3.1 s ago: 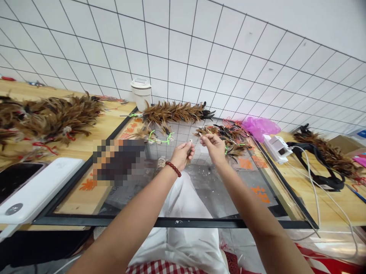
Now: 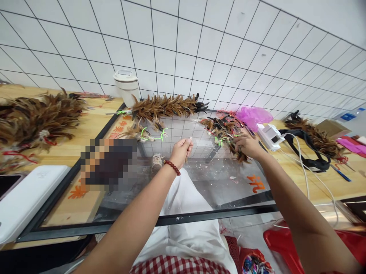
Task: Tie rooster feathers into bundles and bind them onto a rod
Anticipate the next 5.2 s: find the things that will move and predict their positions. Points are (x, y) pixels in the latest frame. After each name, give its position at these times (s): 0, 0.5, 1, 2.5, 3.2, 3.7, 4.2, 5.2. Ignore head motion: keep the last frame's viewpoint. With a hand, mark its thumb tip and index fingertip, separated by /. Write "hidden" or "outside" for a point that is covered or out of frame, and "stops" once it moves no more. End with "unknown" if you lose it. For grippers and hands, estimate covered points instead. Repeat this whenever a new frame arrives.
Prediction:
brown feather tuft with green string: (218, 145) (221, 143) (223, 141) (199, 155) (196, 157) (199, 157) (213, 159) (227, 159)
brown feather bundle with green loops: (233, 145) (242, 151) stops
left hand: (193, 137)/(191, 145) (193, 138)/(191, 145) (193, 138)/(192, 145) (193, 137)/(192, 144) (196, 138)/(194, 142) (201, 144)/(198, 149) (188, 135)/(187, 142) (188, 135)/(187, 142)

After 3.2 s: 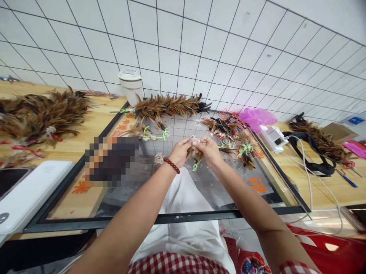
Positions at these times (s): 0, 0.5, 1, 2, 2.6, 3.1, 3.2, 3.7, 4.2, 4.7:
brown feather tuft with green string: (197, 157) (200, 157) (214, 159) (228, 159) stops
left hand: (198, 138)/(196, 142) (202, 144)/(199, 149) (190, 135)/(189, 142) (190, 135)/(189, 141) stops
right hand: (193, 142)/(202, 141) (198, 140)/(199, 143) (218, 160)/(215, 161) (243, 143)/(243, 142) unknown

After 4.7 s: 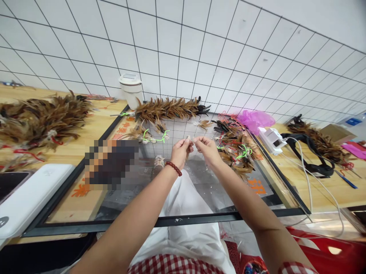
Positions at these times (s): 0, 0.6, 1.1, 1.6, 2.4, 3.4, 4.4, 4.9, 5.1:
small brown feather tuft with white base: (189, 142) (189, 146) (193, 145) (192, 146) (199, 149) (196, 146) (184, 124) stops
long red string: hidden hidden hidden hidden hidden hidden (217, 126) (209, 122) (197, 135)
black feather bundle: (221, 127) (221, 127) (221, 127) (221, 127) (221, 127) (221, 127) (221, 127) (220, 116) (206, 138)
left hand: (191, 137)/(191, 142) (192, 139)/(192, 145) (194, 142)/(194, 147) (195, 142)/(194, 148) (204, 148)/(201, 154) (200, 144)/(198, 151) (187, 122)/(188, 126) (186, 124)/(187, 125) (185, 125)/(187, 125)
right hand: (193, 139)/(194, 142) (193, 146)/(189, 143) (202, 139)/(201, 142) (213, 147)/(213, 150) (200, 148)/(198, 146) (223, 143)/(221, 143) (236, 130)/(235, 127) (225, 126)/(222, 127) (218, 146)/(214, 147)

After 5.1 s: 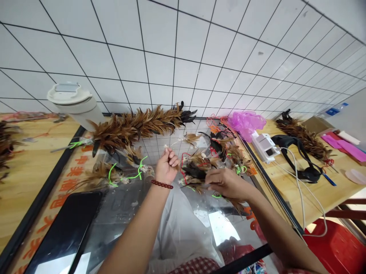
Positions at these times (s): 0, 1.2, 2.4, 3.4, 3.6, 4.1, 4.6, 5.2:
small brown feather tuft with white base: (166, 149) (192, 150) (207, 168) (170, 158) (171, 162) (205, 178) (194, 168) (163, 160)
brown feather tuft with green string: (218, 193) (218, 193) (218, 193) (218, 193) (218, 193) (221, 185) (219, 184) (217, 184)
long red string: (184, 166) (255, 138) (223, 172) (272, 184) stops
black feather bundle: (196, 172) (203, 199) (203, 199) (203, 199) (203, 199) (213, 196) (208, 190) (202, 181)
brown feather tuft with red string: hidden (213, 186) (213, 186) (213, 186) (213, 186) (226, 167) (205, 164) (181, 167)
left hand: (168, 149)/(170, 151) (201, 151)/(197, 156) (215, 171)/(207, 177) (177, 155)/(175, 161) (176, 160)/(175, 164) (209, 180)/(206, 185) (202, 167)/(198, 170) (167, 159)/(166, 163)
right hand: (211, 183)/(206, 183) (336, 109)/(344, 111) (228, 170)/(229, 170) (279, 176)/(275, 169) (237, 187)/(232, 184) (236, 172)/(236, 170) (227, 168)/(226, 168) (238, 190)/(228, 179)

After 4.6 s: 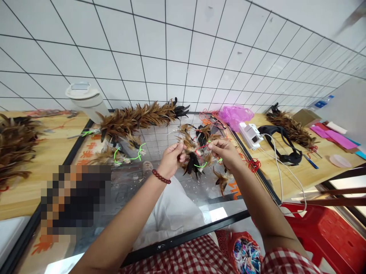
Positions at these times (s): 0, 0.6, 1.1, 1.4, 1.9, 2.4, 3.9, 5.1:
small brown feather tuft with white base: (181, 145) (157, 143) (158, 148) (157, 149) (156, 150) (140, 148) (73, 155) (139, 145)
black feather bundle: (193, 164) (192, 163) (191, 135) (198, 131) (204, 133) (159, 152) (191, 150) (230, 176)
brown feather tuft with red string: (189, 142) (173, 150) (173, 150) (173, 150) (173, 150) (173, 150) hidden hidden
left hand: (186, 143)/(184, 148) (160, 141)/(160, 147) (161, 147)/(163, 151) (160, 148)/(162, 152) (159, 148)/(161, 153) (142, 147)/(147, 151) (78, 150)/(89, 155) (143, 144)/(147, 150)
right hand: (208, 146)/(209, 148) (221, 168)/(214, 161) (200, 142)/(199, 141) (201, 141)/(205, 139) (210, 144)/(212, 135) (175, 171)/(166, 156) (194, 167)/(190, 157) (252, 210)/(233, 189)

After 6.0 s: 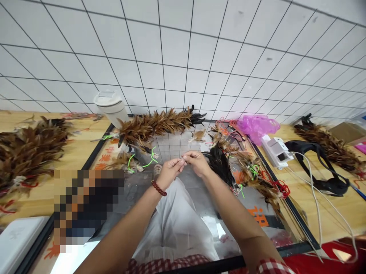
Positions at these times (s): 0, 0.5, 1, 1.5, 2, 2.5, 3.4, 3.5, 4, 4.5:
left hand: (185, 160)/(186, 165) (183, 158)/(184, 164) (183, 160)/(184, 162) (185, 162)/(184, 170) (184, 162)/(186, 166) (173, 154)/(175, 155) (185, 161)/(186, 166) (185, 160)/(186, 165) stops

